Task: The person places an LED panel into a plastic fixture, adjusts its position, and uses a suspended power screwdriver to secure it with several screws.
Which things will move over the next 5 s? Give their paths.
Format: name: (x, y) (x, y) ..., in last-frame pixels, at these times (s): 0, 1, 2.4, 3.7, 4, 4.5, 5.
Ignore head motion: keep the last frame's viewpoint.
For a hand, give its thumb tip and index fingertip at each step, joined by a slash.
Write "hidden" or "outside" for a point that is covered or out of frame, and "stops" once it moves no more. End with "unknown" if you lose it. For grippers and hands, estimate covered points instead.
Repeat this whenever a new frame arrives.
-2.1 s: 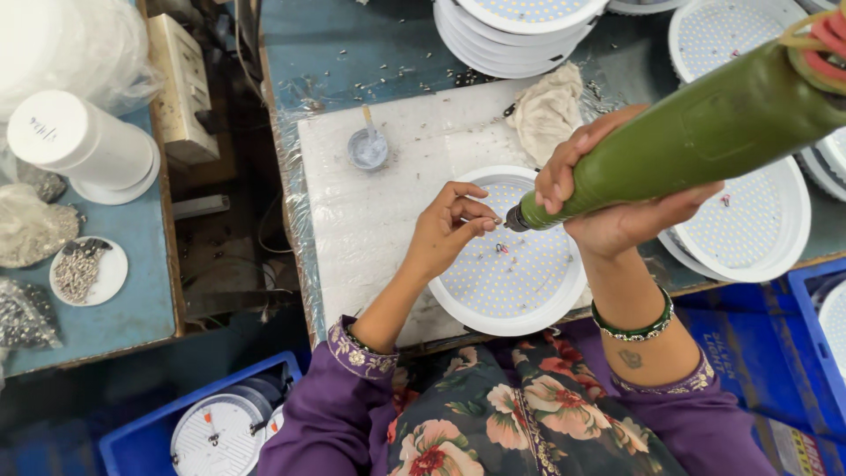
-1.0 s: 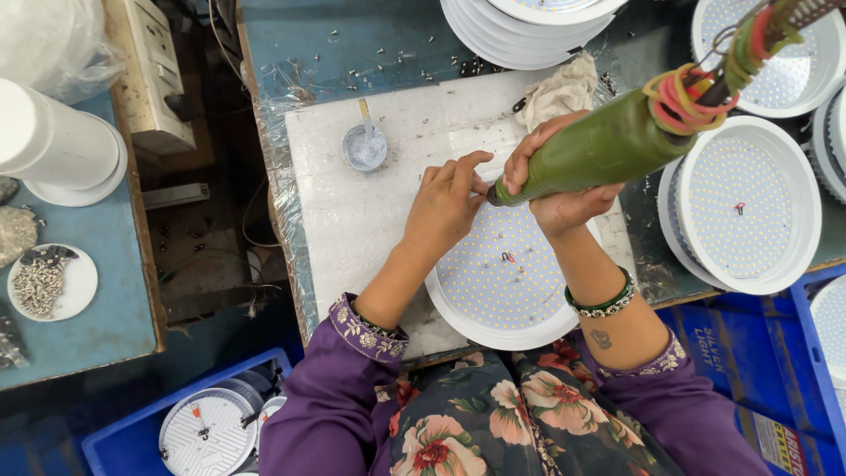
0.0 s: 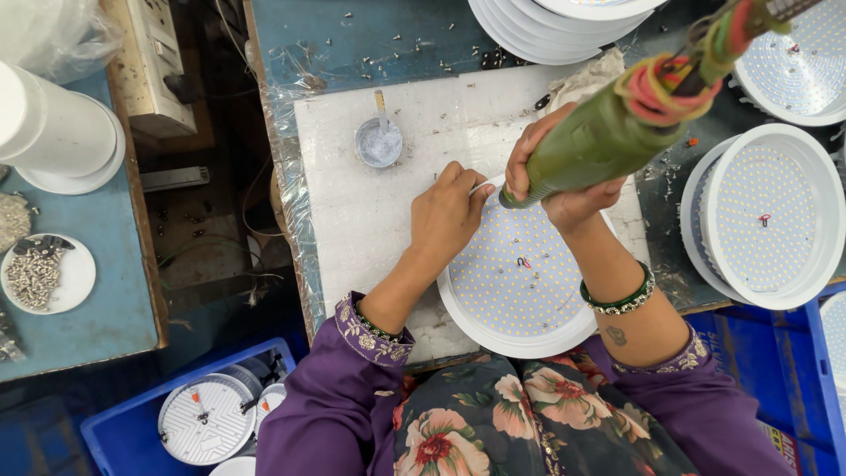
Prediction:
green power screwdriver: (588, 145) (586, 149) (594, 146) outside (842, 248) (835, 258) (745, 230)
small metal screw: hidden hidden hidden hidden (574, 237) (583, 254) (514, 237)
left hand: (490, 188)/(481, 188) (490, 189)/(482, 191) (489, 183)/(482, 187) (594, 267)/(592, 255) (572, 232)/(568, 228) (575, 250)/(576, 225) (509, 237)/(504, 199)
right hand: (634, 193)/(538, 144) (632, 192)/(537, 147) (629, 189)/(541, 144) outside/(752, 238) outside/(742, 221) outside/(731, 227) (802, 309)/(646, 212)

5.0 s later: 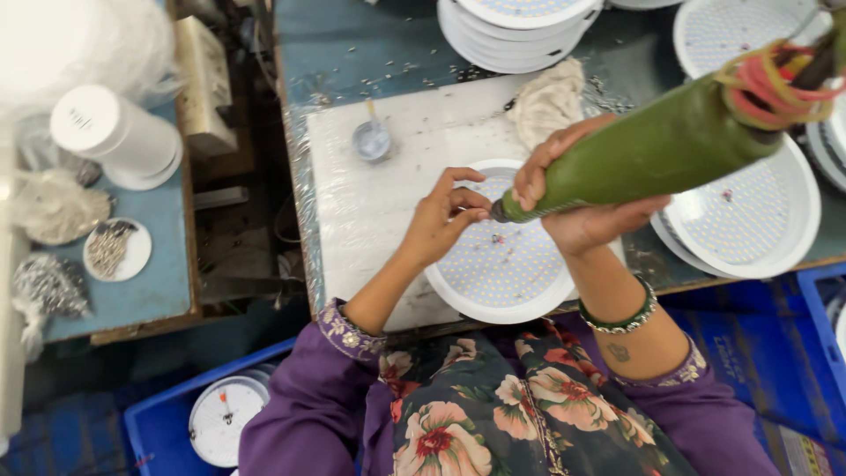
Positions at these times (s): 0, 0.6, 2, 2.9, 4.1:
green power screwdriver: (634, 155) (535, 173) (463, 205) stops
round white LED light fixture: (500, 242) (500, 242) (511, 234) stops
small metal screw: (489, 214) (435, 240) hidden hidden hidden
left hand: (484, 213)/(478, 181) (442, 239)/(423, 202) (430, 232)/(421, 226) stops
right hand: (681, 210)/(566, 156) (579, 212)/(485, 176) (488, 230)/(433, 212) (484, 236)/(431, 211) (482, 238)/(435, 211)

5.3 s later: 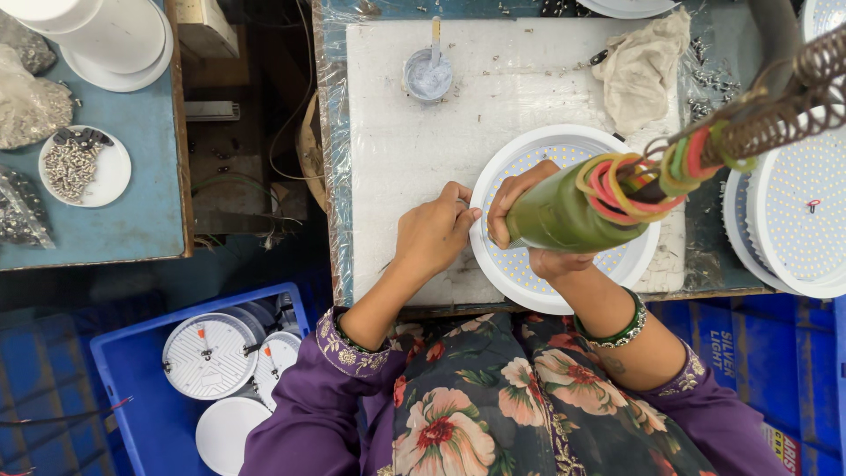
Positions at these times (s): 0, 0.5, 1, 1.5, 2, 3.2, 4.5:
green power screwdriver: (566, 209) (569, 210) (597, 199) (598, 203) (579, 221) outside outside
round white LED light fixture: (566, 218) (566, 221) (565, 227) (564, 230) (568, 226) (579, 239) (592, 248)
left hand: (476, 209)/(467, 202) (477, 210)/(469, 202) (478, 214)/(470, 206) (479, 215)/(472, 208) (478, 213)/(469, 206) (555, 162)/(552, 143) (693, 159)/(696, 153)
right hand: (603, 263)/(512, 204) (611, 259)/(519, 201) (625, 246)/(539, 195) (621, 249)/(536, 199) (607, 269)/(519, 213) outside/(828, 267) outside

